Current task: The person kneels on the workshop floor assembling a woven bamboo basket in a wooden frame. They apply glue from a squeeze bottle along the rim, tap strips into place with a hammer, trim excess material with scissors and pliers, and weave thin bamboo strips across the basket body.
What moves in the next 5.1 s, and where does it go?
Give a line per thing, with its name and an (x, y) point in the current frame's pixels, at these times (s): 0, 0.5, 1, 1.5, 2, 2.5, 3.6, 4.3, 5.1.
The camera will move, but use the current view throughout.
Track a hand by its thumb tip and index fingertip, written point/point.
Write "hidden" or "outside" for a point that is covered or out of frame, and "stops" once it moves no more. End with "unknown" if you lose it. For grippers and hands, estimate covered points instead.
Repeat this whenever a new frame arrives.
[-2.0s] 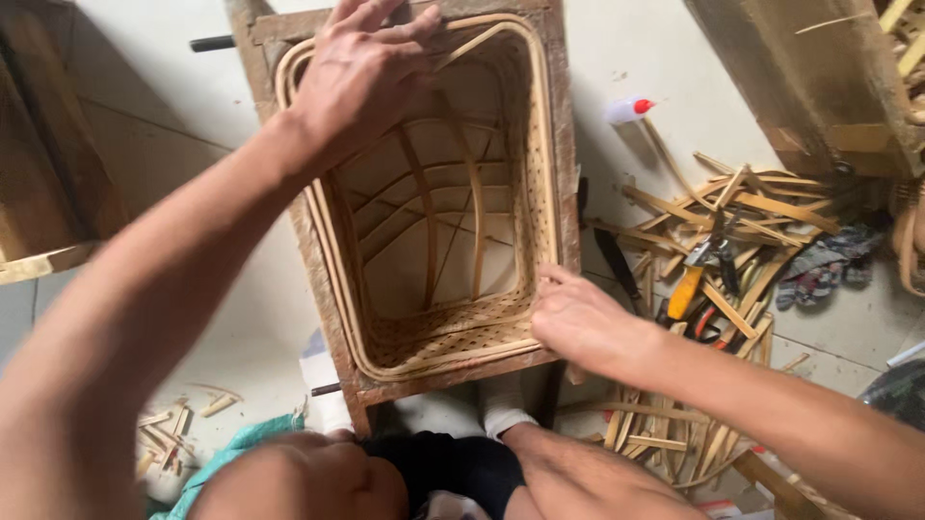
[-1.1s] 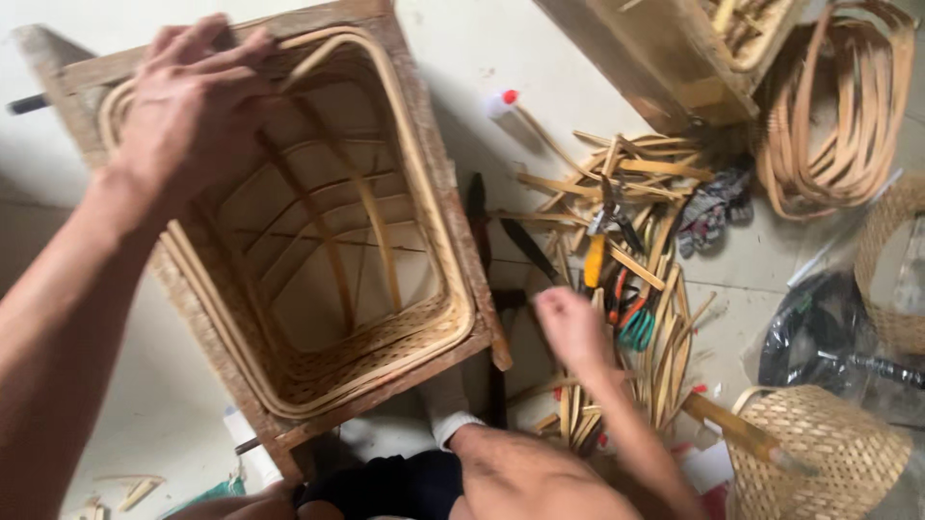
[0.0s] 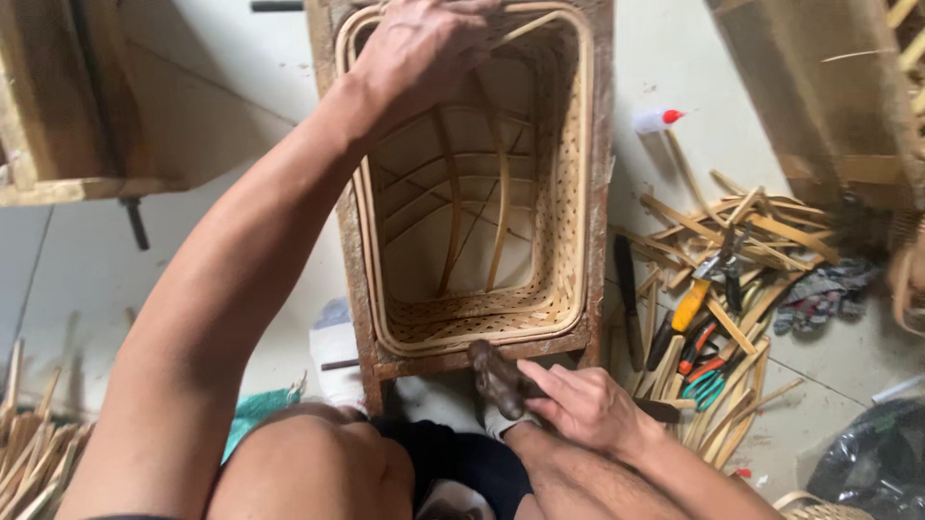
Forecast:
hammer with long dark handle: (556, 393) (612, 414) (724, 358) (719, 368) (518, 337) (551, 344) hidden (565, 387) (565, 387)
left hand: (471, 48)/(483, 40) (483, 47)/(477, 55) (487, 48)/(471, 62) (487, 46)/(480, 49) (484, 50)/(496, 41) (483, 61)/(478, 45) (443, 63)/(460, 55) (448, 88)/(448, 75) (427, 93)/(427, 87)
right hand: (526, 410)/(523, 364) (586, 409)/(579, 370) (640, 344)/(641, 308) (607, 332)/(608, 292) (475, 335)/(467, 306) (521, 339)/(524, 304) (587, 348)/(586, 342) (369, 232)/(377, 218) (346, 240)/(320, 219)

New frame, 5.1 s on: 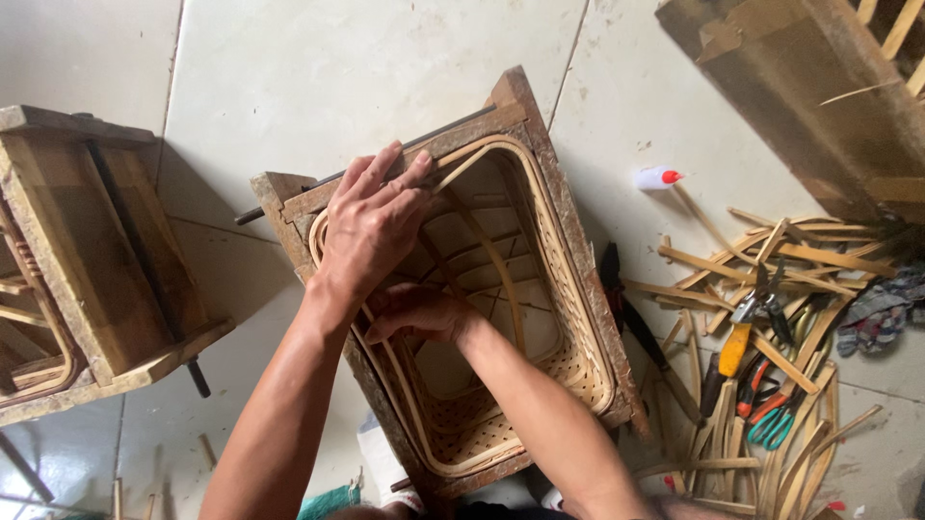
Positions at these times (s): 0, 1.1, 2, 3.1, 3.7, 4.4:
long thin bamboo strip: (708, 225) (708, 225) (708, 225) (629, 313) (565, 268) (534, 280)
left hand: (424, 196)/(423, 191) (419, 182)/(421, 149) (402, 173)/(406, 153) (399, 172)/(410, 151) (403, 174)/(414, 155) (390, 181)/(437, 133)
right hand: (373, 338)/(348, 319) (553, 236)/(521, 214) (523, 244)/(522, 238) (617, 178)/(607, 122) (517, 197)/(513, 159) (478, 209)/(469, 176)

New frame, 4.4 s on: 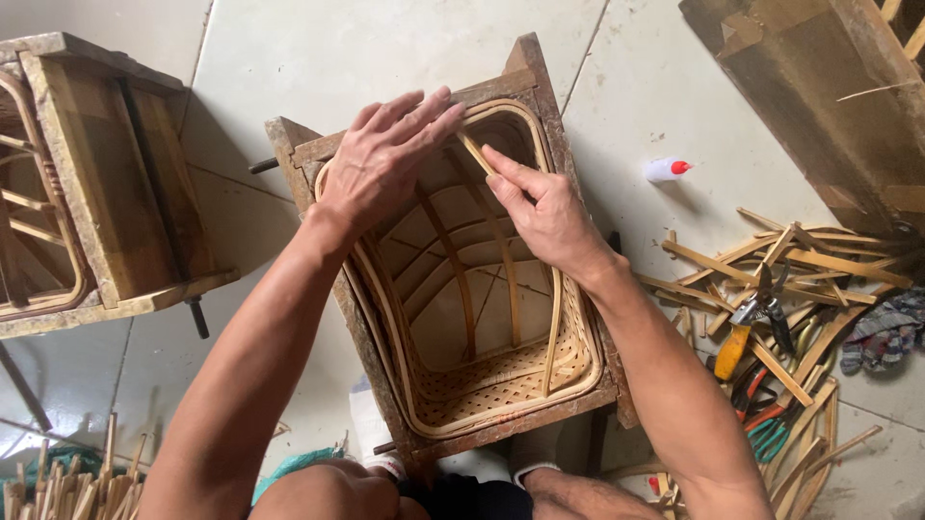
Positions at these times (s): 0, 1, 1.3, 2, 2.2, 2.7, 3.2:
wooden frame holding a woven bamboo basket: (460, 267) (460, 267) (460, 267) (418, 275) (430, 276) (449, 307) (450, 306)
hammer with long dark handle: (597, 441) (597, 441) (597, 441) (592, 439) (608, 437) (564, 388) (354, 384)
long thin bamboo strip: (541, 246) (553, 261) (548, 271) stops
left hand: (408, 150)/(459, 103) (406, 183)/(378, 95) (383, 158)/(346, 149) (270, 226)/(233, 232) (284, 224)/(244, 228) (320, 272)/(287, 265) (323, 266)/(284, 261)
right hand: (492, 181)/(486, 149) (470, 199)/(476, 151) (589, 401)/(622, 321) (582, 438)/(601, 422) (598, 434)/(616, 424) (579, 328)/(537, 332) (388, 288)/(347, 310)

